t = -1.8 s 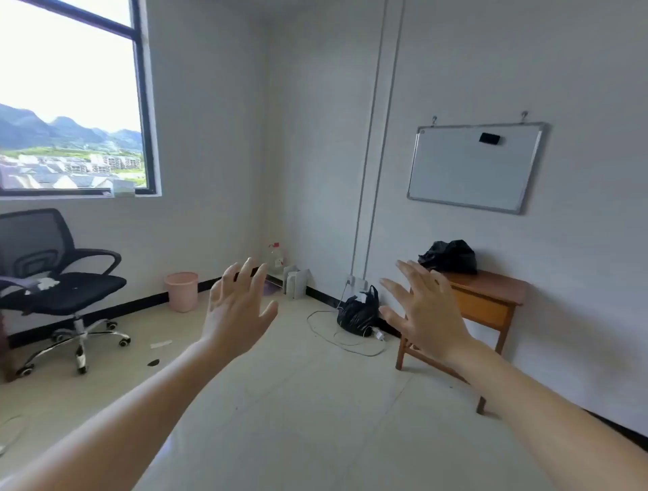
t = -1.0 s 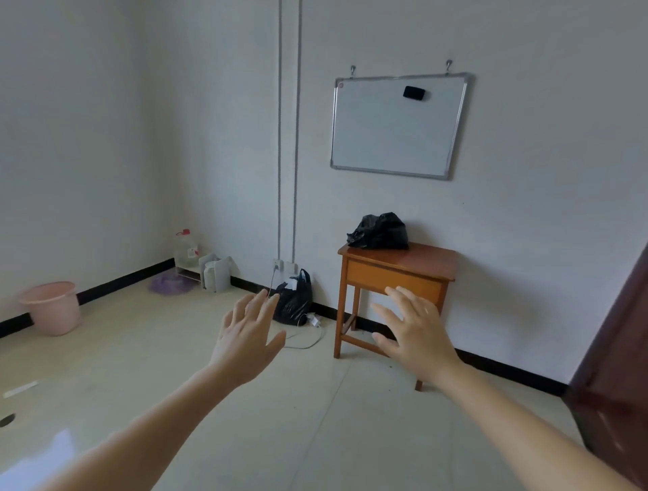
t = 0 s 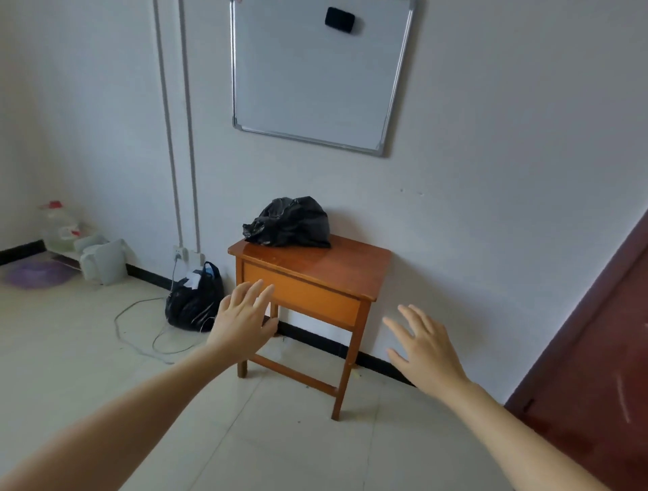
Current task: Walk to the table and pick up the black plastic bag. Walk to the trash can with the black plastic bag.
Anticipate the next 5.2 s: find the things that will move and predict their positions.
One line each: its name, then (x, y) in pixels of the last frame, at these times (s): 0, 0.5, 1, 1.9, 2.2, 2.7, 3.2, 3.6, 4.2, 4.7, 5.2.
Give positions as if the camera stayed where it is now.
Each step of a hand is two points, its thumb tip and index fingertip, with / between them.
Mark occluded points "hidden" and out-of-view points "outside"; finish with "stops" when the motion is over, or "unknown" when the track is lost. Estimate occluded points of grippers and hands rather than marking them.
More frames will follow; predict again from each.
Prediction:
black plastic bag: (290, 224) (290, 224) (290, 224) (290, 224) (288, 220) (290, 234) (284, 233) (264, 237) (183, 296) (103, 340) outside
left hand: (278, 313)/(274, 280) (272, 290)/(256, 268) (290, 250)/(280, 236) (292, 224)/(280, 216) (295, 241)/(277, 224) (285, 258)/(279, 247) (281, 263)/(281, 250) (267, 243)/(263, 239) (176, 303)/(188, 291) (80, 349)/(96, 337) outside
right hand: (391, 352)/(391, 331) (361, 310)/(356, 290) (347, 265)/(344, 251) (303, 211)/(301, 200) (298, 223)/(294, 213) (303, 248)/(297, 239) (307, 237)/(296, 235) (289, 229)/(283, 227) (210, 274)/(196, 272) (138, 305)/(127, 306) (9, 290)/outside

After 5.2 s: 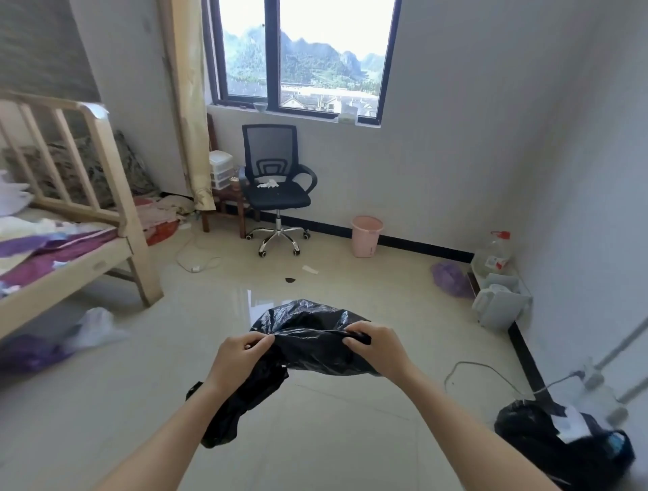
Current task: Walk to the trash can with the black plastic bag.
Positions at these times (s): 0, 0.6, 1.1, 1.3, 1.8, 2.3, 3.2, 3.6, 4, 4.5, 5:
black plastic bag: (302, 342) (256, 251) (281, 231) (298, 208) (310, 191) (324, 181) (353, 168) (361, 170) (372, 177) (369, 203) (363, 239)
left hand: (272, 337)/(277, 346) (245, 256)/(246, 265) (275, 233)/(271, 238) (289, 214)/(285, 222) (303, 199)/(303, 201) (320, 189)/(317, 190) (345, 178)/(346, 181) (353, 181)/(351, 179) (360, 188)/(360, 187) (359, 210)/(358, 211) (355, 247)/(354, 249)
right hand: (345, 338)/(343, 332) (298, 263)/(297, 264) (317, 241)/(317, 244) (328, 221)/(328, 222) (335, 205)/(334, 208) (347, 198)/(347, 201) (368, 184)/(367, 186) (374, 187)/(373, 190) (382, 191)/(380, 193) (379, 212)/(378, 214) (369, 249)/(369, 250)

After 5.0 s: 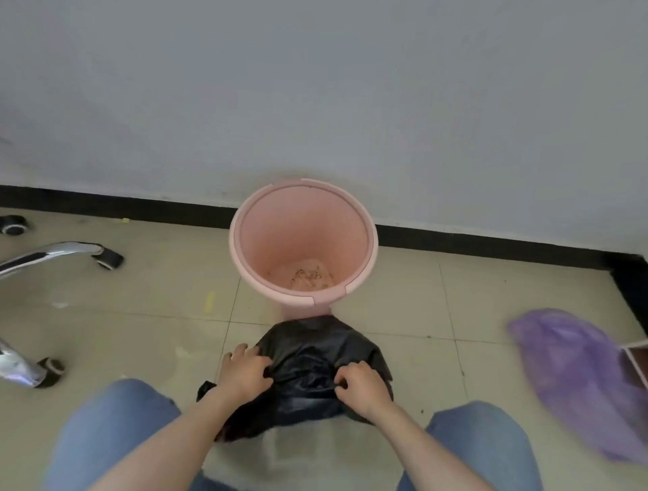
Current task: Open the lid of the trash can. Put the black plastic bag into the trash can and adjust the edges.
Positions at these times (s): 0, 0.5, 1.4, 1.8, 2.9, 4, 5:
black plastic bag: (306, 375) (302, 410) (302, 410) (302, 410) (302, 410) (341, 398) (308, 287)
pink ring lid of the trash can: (304, 241) (304, 241) (306, 244) (316, 215) (313, 121) stops
left hand: (272, 372)/(273, 359) (283, 311)/(282, 302) (273, 337)/(269, 284) (256, 325)/(261, 279) (267, 327)/(247, 290) (320, 412)/(333, 386) (274, 265)/(265, 242)
right hand: (337, 380)/(335, 376) (346, 314)/(346, 308) (326, 302)/(317, 286) (321, 247)/(314, 231) (345, 251)/(337, 239) (385, 401)/(381, 389) (311, 234)/(303, 227)

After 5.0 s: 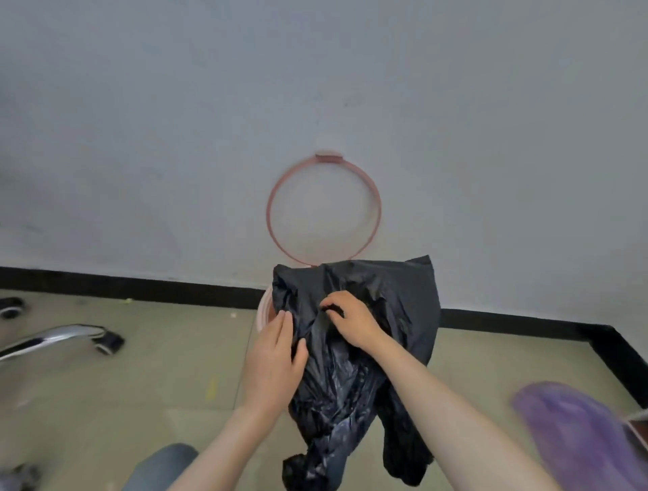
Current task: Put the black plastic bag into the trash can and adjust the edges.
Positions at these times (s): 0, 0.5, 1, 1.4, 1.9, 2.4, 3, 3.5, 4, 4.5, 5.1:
black plastic bag: (354, 354) (330, 342) (339, 359) (333, 367) (365, 336) (374, 334) (359, 342) (349, 345) (347, 324) (328, 333) (323, 345)
left hand: (300, 340)/(290, 319) (324, 347)/(305, 311) (302, 356)/(296, 329) (311, 372)/(298, 339) (327, 371)/(302, 335) (350, 385)/(331, 339) (311, 324)/(291, 296) (288, 368)/(246, 321) (302, 305)/(280, 282) (289, 402)/(300, 360) (250, 399)/(259, 383)
right hand: (329, 309)/(321, 304) (396, 302)/(427, 291) (333, 359)/(337, 344) (351, 341)/(361, 312) (376, 306)/(373, 296) (342, 309)/(334, 300) (359, 318)/(354, 329) (365, 349)/(357, 312) (390, 324)/(378, 310) (414, 400)/(389, 363) (419, 383)/(394, 363)

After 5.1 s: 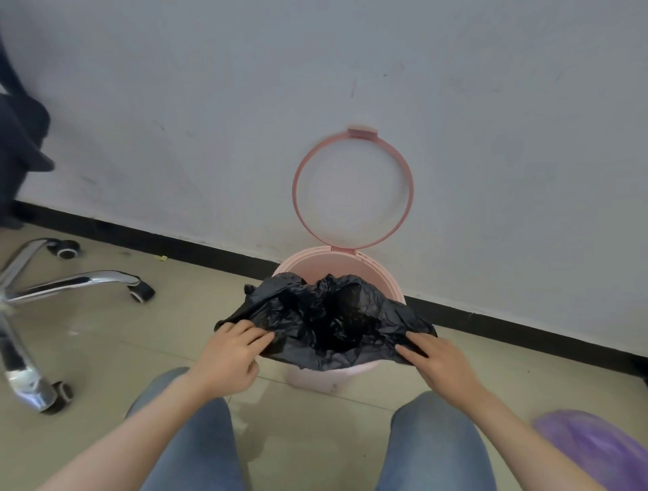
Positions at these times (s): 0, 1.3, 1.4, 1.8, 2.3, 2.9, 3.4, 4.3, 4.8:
black plastic bag: (326, 321) (325, 328) (327, 326) (327, 338) (324, 359) (320, 368) (316, 378) (318, 349) (320, 352)
pink trash can: (334, 319) (334, 319) (334, 319) (334, 319) (336, 335) (327, 322) (326, 321) (323, 331) (320, 323)
left hand: (252, 361)/(264, 349) (334, 376)/(324, 372) (332, 366)/(323, 355) (294, 315)/(275, 284) (272, 302)/(255, 289) (288, 336)/(288, 330) (296, 322)/(285, 316) (265, 290)/(267, 288) (296, 314)/(273, 286)
right hand: (429, 383)/(406, 357) (403, 314)/(403, 300) (390, 315)/(397, 296) (386, 343)/(386, 303) (378, 348)/(381, 317) (387, 347)/(373, 319) (376, 350)/(380, 341) (375, 291)/(371, 276) (354, 298)/(356, 276)

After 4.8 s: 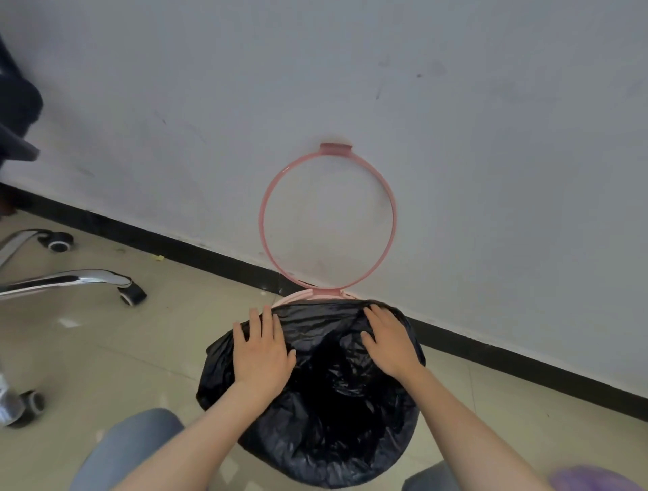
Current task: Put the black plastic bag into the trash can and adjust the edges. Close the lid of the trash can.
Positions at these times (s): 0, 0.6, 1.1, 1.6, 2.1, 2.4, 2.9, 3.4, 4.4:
black plastic bag: (319, 390) (323, 381) (323, 382) (327, 372) (345, 360) (337, 363) (343, 368) (341, 363) (348, 355)
pink trash can: (322, 380) (324, 378) (324, 380) (328, 373) (345, 365) (337, 366) (343, 372) (341, 366) (348, 357)
pink ring lid of the trash can: (328, 220) (328, 220) (328, 220) (328, 220) (328, 220) (328, 220) (328, 220) (328, 220) (396, 213)
left hand: (294, 344)/(271, 308) (306, 320)/(277, 303) (267, 316)/(245, 296) (263, 334)/(255, 330) (298, 335)/(278, 306) (307, 362)/(286, 362) (323, 350)/(318, 317) (298, 343)/(272, 313) (302, 343)/(272, 308)
right hand: (362, 328)/(365, 302) (346, 315)/(355, 292) (398, 336)/(400, 325) (387, 342)/(395, 325) (289, 406)/(296, 400) (362, 391)/(369, 383) (377, 385)/(381, 378) (387, 392)/(417, 370) (435, 226)/(453, 220)

